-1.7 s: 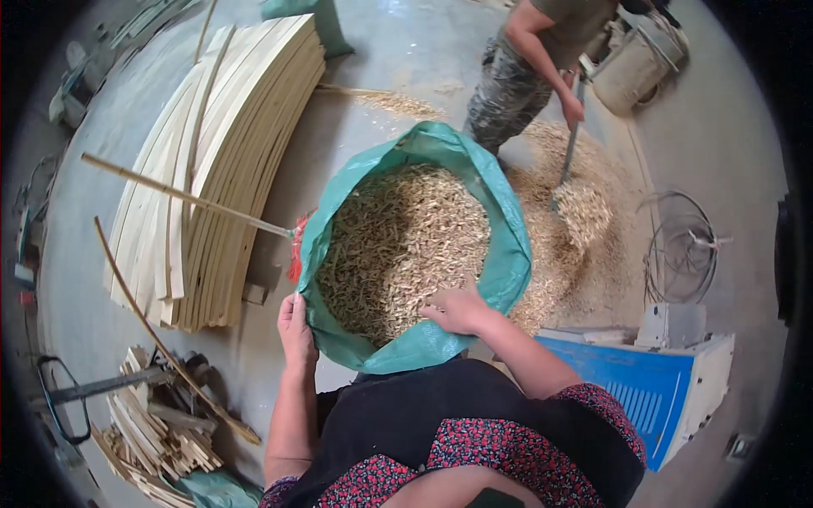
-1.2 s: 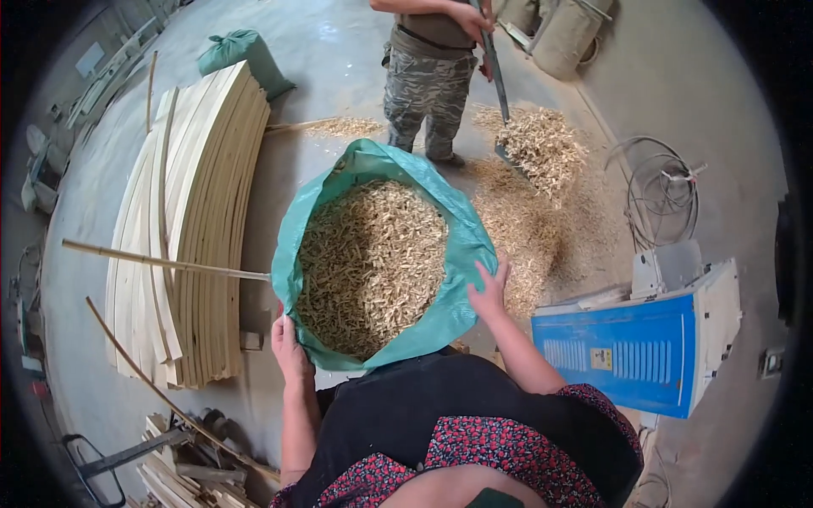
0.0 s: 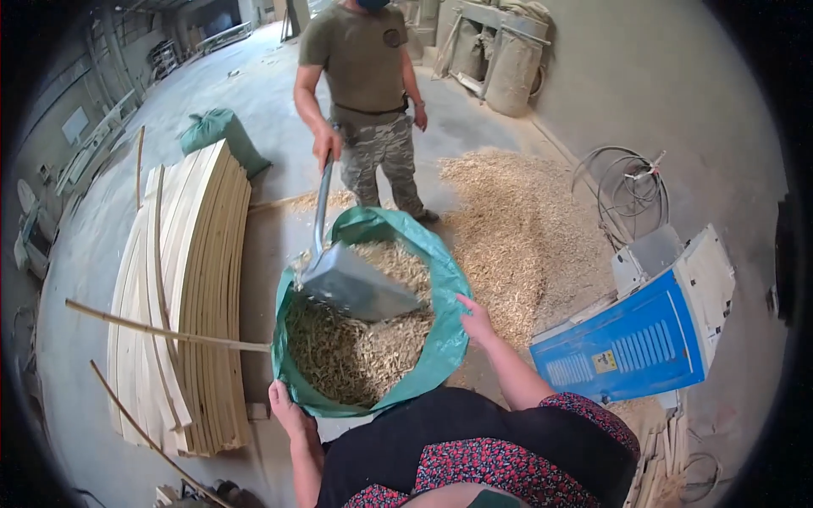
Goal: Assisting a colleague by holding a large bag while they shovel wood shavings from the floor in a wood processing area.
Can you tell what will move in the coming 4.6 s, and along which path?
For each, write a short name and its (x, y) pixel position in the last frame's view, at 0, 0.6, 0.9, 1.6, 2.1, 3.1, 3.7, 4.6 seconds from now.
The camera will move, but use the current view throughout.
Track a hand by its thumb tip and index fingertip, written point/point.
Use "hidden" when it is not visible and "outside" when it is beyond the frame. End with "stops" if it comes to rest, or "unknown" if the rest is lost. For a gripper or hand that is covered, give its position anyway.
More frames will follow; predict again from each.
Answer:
green woven sack of wood shavings, open-topped: (368, 317) (350, 326) (335, 329) (352, 310) (363, 340) (364, 322) (355, 338) (356, 363)
left hand: (278, 382)/(286, 378) (289, 383)/(292, 397) (254, 391)/(263, 400) (307, 360)/(282, 332) (280, 378)/(280, 376) (318, 402)/(319, 381) (326, 416)/(335, 416) (317, 422)/(324, 419)
right hand: (462, 318)/(456, 295) (437, 311)/(440, 284) (418, 316)/(413, 318) (440, 276)/(444, 271) (467, 324)/(461, 321) (446, 375)/(433, 369) (479, 360)/(471, 351) (460, 362)/(453, 360)

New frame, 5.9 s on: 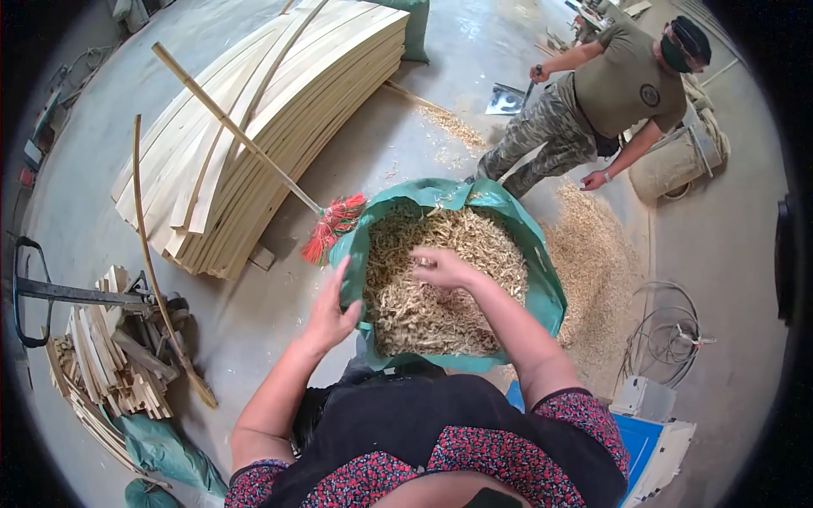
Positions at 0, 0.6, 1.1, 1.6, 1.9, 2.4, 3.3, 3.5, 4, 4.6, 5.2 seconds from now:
green woven sack of wood shavings, open-topped: (447, 277) (452, 277) (457, 274) (479, 260) (503, 257) (590, 247) (528, 222) (531, 216) (557, 201) (587, 88) (581, 52)
left hand: (353, 299)/(353, 261) (354, 307)/(342, 282) (363, 282)/(344, 260) (359, 233)/(370, 236) (422, 220)/(428, 231) (565, 160)/(560, 179) (533, 156)/(532, 171) (539, 163)/(540, 176) (551, 164)/(550, 172) (573, 71)/(572, 75) (561, 23)/(559, 27)
right hand: (414, 277)/(411, 256) (460, 305)/(459, 283) (548, 281)/(571, 261) (569, 271)/(559, 260) (580, 248)/(569, 243) (657, 274)/(646, 263) (599, 286)/(591, 291) (595, 283)/(584, 288) (610, 271)/(602, 274) (646, 117)/(641, 120) (623, 84)/(617, 85)

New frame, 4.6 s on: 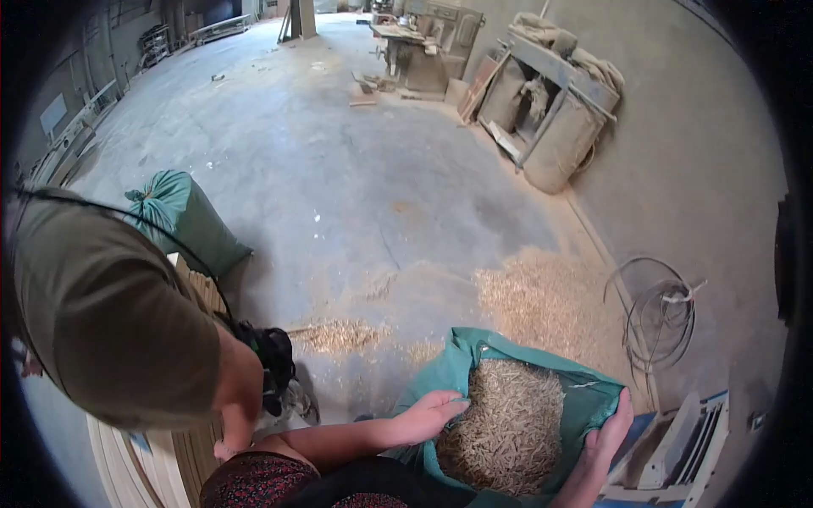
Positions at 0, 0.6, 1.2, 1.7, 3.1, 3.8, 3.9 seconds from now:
green woven sack of wood shavings, open-topped: (506, 417) (430, 193) (360, 159) (272, 101) (225, 126) (220, 142) (229, 161)
left hand: (467, 404)/(467, 416) (363, 159)/(364, 166) (330, 144)/(334, 153) (260, 115)/(262, 122) (231, 125)/(236, 125) (250, 126)/(252, 129) (242, 134)/(245, 140)
right hand: (628, 391)/(615, 385) (523, 192)/(511, 193) (412, 137)/(409, 144) (315, 46)/(314, 53) (263, 105)/(271, 93) (241, 121)/(241, 124) (240, 127)/(241, 130)

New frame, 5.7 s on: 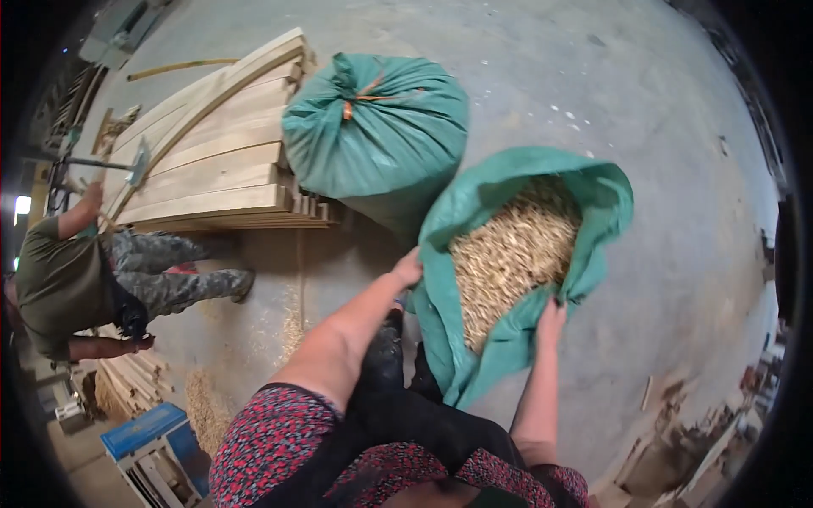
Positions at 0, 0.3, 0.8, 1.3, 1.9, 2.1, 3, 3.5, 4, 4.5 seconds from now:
green woven sack of wood shavings, open-topped: (514, 260) (510, 250) (507, 255) (484, 268) hidden hidden hidden hidden hidden hidden
left hand: (422, 253)/(423, 246) (364, 305)/(356, 295) (320, 441)/(323, 444) (306, 443)/(311, 441) (320, 465)/(323, 461) (325, 471)/(329, 467) (299, 493)/(302, 489) (261, 479)/(267, 478) (235, 470)/(240, 468) (219, 467)/(222, 465)
right hand: (546, 294)/(551, 289) (465, 300)/(490, 273) (477, 287)/(491, 262) (483, 284)/(484, 269) (252, 307)/(249, 301) (252, 298)/(248, 290) (237, 393)/(243, 388) (217, 371)/(220, 367) (177, 379)/(181, 377) (177, 382)/(181, 380)

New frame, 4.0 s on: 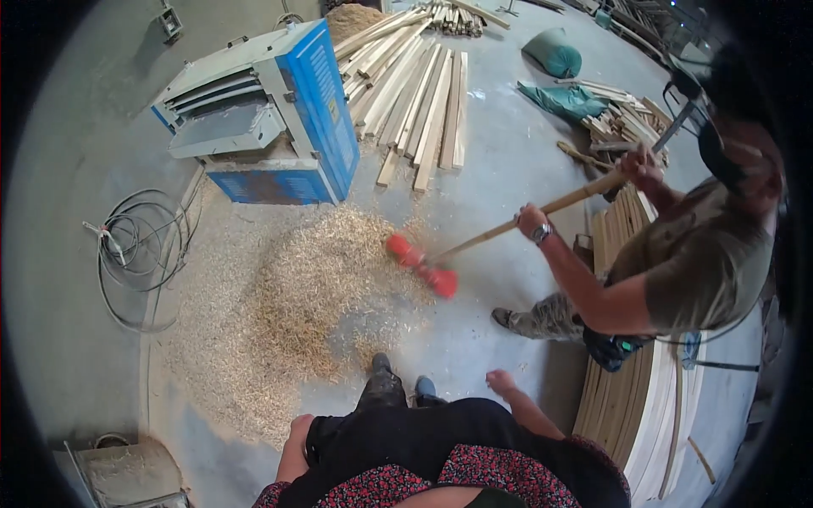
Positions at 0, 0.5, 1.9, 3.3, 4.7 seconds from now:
empty green woven sack: (564, 102) (564, 102) (564, 102) (564, 102) (584, 97)
left hand: (311, 419)/(313, 424) (295, 357)/(298, 359) (423, 131)/(423, 133) (511, 62)/(507, 64) (536, 56)/(531, 59)
right hand: (485, 375)/(484, 377) (470, 349)/(469, 350) (542, 182)/(541, 186) (581, 104)/(580, 108) (605, 97)/(605, 99)

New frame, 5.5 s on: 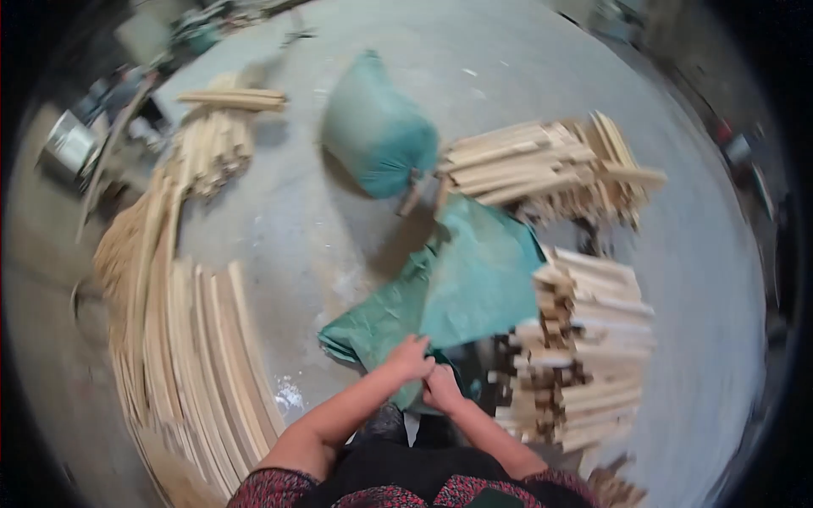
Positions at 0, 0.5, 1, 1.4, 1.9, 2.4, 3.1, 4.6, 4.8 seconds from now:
empty green woven sack: (445, 295) (437, 310) (433, 319) (384, 336) (282, 369) (255, 390) (271, 478) outside outside
left hand: (431, 360)/(426, 341) (427, 350)/(426, 344) (341, 370)/(352, 361) (177, 432)/(181, 425) (185, 488)/(189, 475) (239, 494)/(232, 480) outside outside outside
right hand: (426, 384)/(424, 378) (417, 395)/(422, 373) (474, 349)/(468, 331) (402, 392)/(397, 371) (252, 432)/(248, 424) (192, 471)/(195, 470) (229, 477)/(233, 477) outside outside

